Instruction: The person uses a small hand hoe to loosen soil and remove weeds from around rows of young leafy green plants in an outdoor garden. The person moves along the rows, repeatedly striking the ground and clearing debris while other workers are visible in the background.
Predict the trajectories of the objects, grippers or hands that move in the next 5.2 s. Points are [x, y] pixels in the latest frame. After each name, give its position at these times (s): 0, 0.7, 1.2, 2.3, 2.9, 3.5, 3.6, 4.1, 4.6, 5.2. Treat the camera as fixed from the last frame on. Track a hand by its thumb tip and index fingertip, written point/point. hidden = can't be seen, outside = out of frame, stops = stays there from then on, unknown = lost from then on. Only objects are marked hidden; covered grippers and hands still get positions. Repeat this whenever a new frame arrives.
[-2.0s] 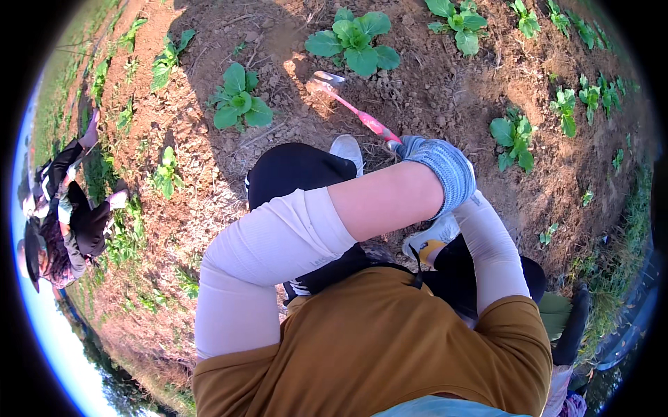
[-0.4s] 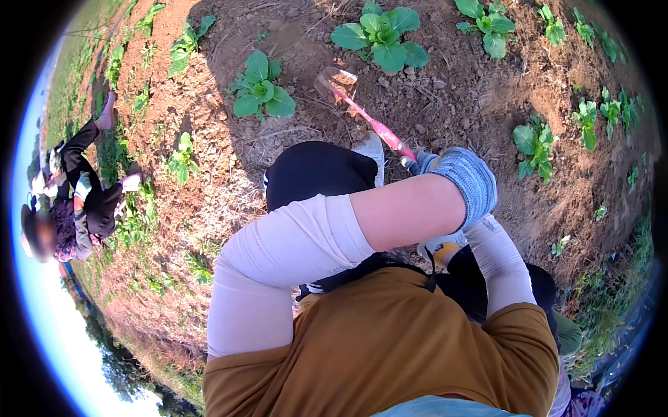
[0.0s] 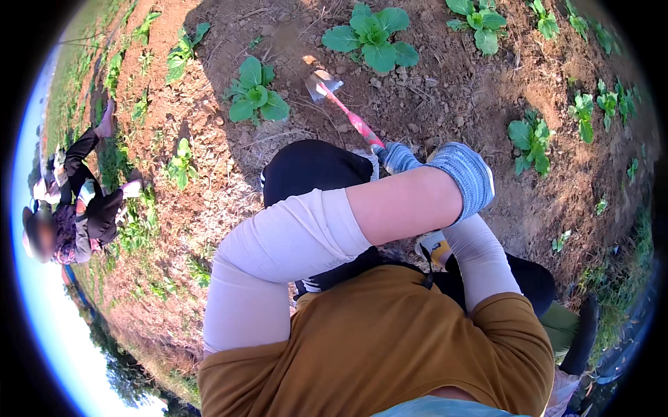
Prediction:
pink-handled hand hoe: [353, 118] [441, 131] [472, 142] [486, 120] [481, 87] [517, 175] [547, 198] [548, 266] [477, 356] [334, 367]
left hand: [459, 190]/[463, 183] [397, 57]/[384, 36] [420, 44]/[410, 38] [430, 172]/[427, 172] [456, 157]/[454, 159] [440, 218]/[415, 207] [346, 227]/[348, 224] [216, 374]/[220, 371] [214, 379]/[220, 372] [201, 367]/[203, 363]
right hand: [385, 152]/[395, 158] [456, 182]/[451, 195] [479, 219]/[458, 228] [508, 178]/[499, 199] [493, 137]/[490, 151] [521, 232]/[512, 257] [546, 254]/[533, 281] [535, 317]/[522, 333] [461, 383]/[450, 390] [331, 386]/[324, 388]

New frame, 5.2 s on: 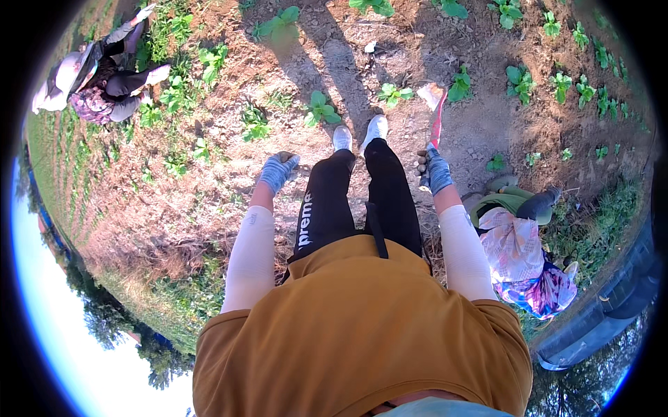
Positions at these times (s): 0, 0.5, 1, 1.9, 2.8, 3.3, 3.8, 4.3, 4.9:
pink-handled hand hoe: [436, 125] [405, 115] [394, 94] [349, 49] [417, 50] [393, 81] [421, 86] [425, 100] [421, 102]
left hand: [298, 157]/[297, 157] [286, 127]/[285, 128] [287, 101]/[286, 100] [300, 115]/[301, 113] [288, 100]/[288, 94] stops
right hand: [430, 144]/[420, 153] [398, 135]/[389, 145] [386, 109]/[381, 117] [340, 60]/[336, 67] [407, 60]/[398, 64] [377, 94]/[376, 100] [414, 96]/[406, 102] [416, 113]/[408, 120] [411, 115]/[403, 120]

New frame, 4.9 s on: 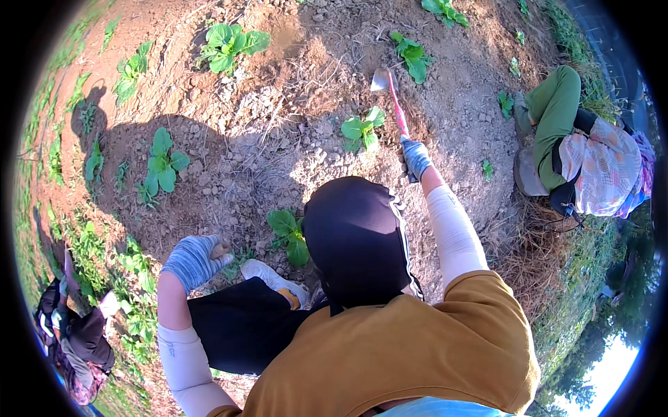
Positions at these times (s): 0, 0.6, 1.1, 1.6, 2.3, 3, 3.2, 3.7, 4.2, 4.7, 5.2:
pink-handled hand hoe: [399, 109] [441, 98] [419, 191] [401, 128] [420, 150] [309, 157] [311, 162] [328, 170] [387, 136] [346, 151] [387, 166]
left hand: [230, 259]/[222, 250] [222, 259]/[217, 247] [225, 262]/[217, 253] [217, 259]/[212, 248] [214, 264]/[204, 256] [206, 260]/[199, 250] [211, 261]/[201, 249] [213, 257]/[206, 246] [215, 265]/[206, 253] [222, 303]/[212, 292] [225, 289]/[211, 277]
right hand: [404, 137]/[400, 152] [433, 112]/[424, 126] [417, 212]/[409, 227] [398, 158]/[397, 171] [416, 213]/[415, 227] [316, 176]/[311, 196] [322, 186]/[326, 201] [345, 197]/[352, 213] [434, 160]/[453, 170] [415, 209]/[426, 214] [428, 195]/[440, 201]

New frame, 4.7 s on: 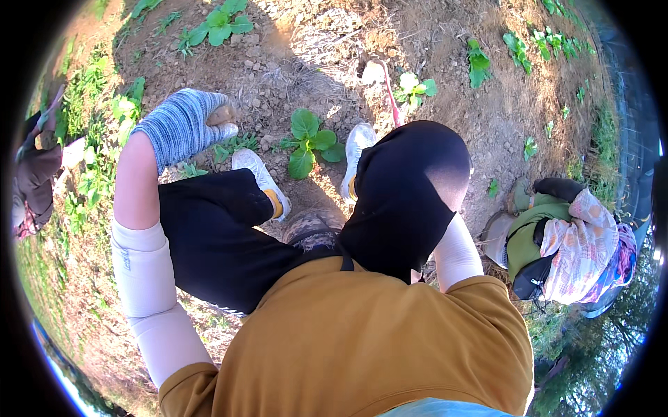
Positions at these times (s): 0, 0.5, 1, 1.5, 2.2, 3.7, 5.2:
pink-handled hand hoe: [394, 104] [423, 135] [437, 108] [374, 144] [359, 56] [314, 94] [288, 84]
left hand: [231, 130]/[225, 117] [240, 123]/[230, 108] [234, 113]/[230, 100] [248, 110]/[243, 96] [247, 114]/[248, 100] [242, 99]/[233, 88] [216, 104]/[214, 94]
right hand: [427, 185]/[433, 197] [446, 178]/[452, 190] [456, 131]/[463, 151] [378, 169]/[372, 188] [358, 86]/[355, 106] [342, 119]/[341, 144] [314, 104]/[331, 104]

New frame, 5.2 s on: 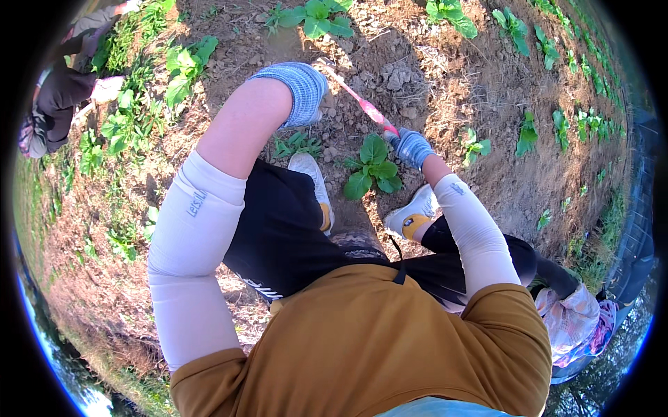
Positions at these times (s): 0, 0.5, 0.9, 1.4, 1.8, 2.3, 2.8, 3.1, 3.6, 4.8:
pink-handled hand hoe: [363, 104] [375, 117] [277, 106] [341, 124] [283, 129] [262, 144] [348, 127] [317, 114] [327, 91] [436, 159]
left hand: [315, 115]/[311, 101] [294, 109]/[285, 92] [278, 92]/[272, 81] [232, 103]/[224, 95] [251, 99]/[242, 86] [233, 99]/[227, 88] [228, 113]/[220, 99] [250, 111]/[237, 96] [270, 105]/[261, 86] [314, 90]/[308, 74]
right hand: [385, 134]/[397, 138] [402, 154]/[413, 158] [293, 130]/[310, 134] [369, 156]/[385, 158] [312, 150]/[328, 149] [296, 161]/[312, 157] [384, 147]/[398, 141] [347, 153]/[363, 156] [343, 126]/[357, 135] [459, 188]/[469, 187]

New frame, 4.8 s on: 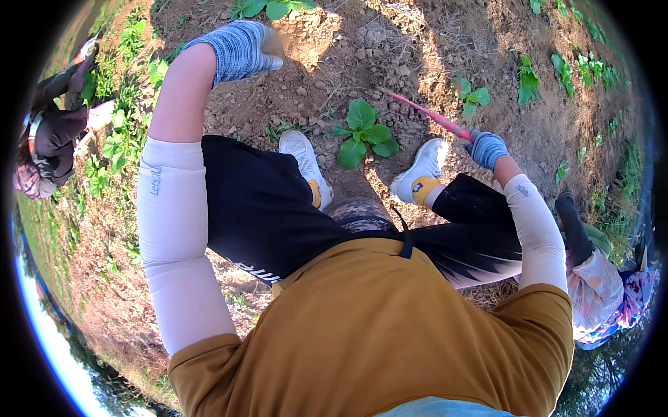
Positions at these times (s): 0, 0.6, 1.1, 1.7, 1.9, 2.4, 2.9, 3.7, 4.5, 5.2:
pink-handled hand hoe: [432, 115] [424, 121] [428, 101] [415, 55] [417, 51] [408, 37] [497, 133] [425, 267] [207, 340] [279, 250]
left hand: [273, 60]/[267, 49] [276, 65]/[269, 49] [335, 119]/[342, 114] [346, 125]/[347, 126] [339, 100]/[341, 102] [374, 105]/[376, 109] [307, 233]/[301, 232] [237, 368]/[234, 360] [160, 352]/[160, 347] [187, 319]/[185, 314]
right hand: [461, 141]/[473, 140] [445, 155]/[455, 168] [467, 139]/[475, 132] [483, 75]/[482, 65] [482, 66]/[480, 58] [476, 66]/[476, 55] [535, 181]/[535, 213] [466, 312]/[455, 323] [231, 374]/[227, 369] [277, 271]/[277, 279]

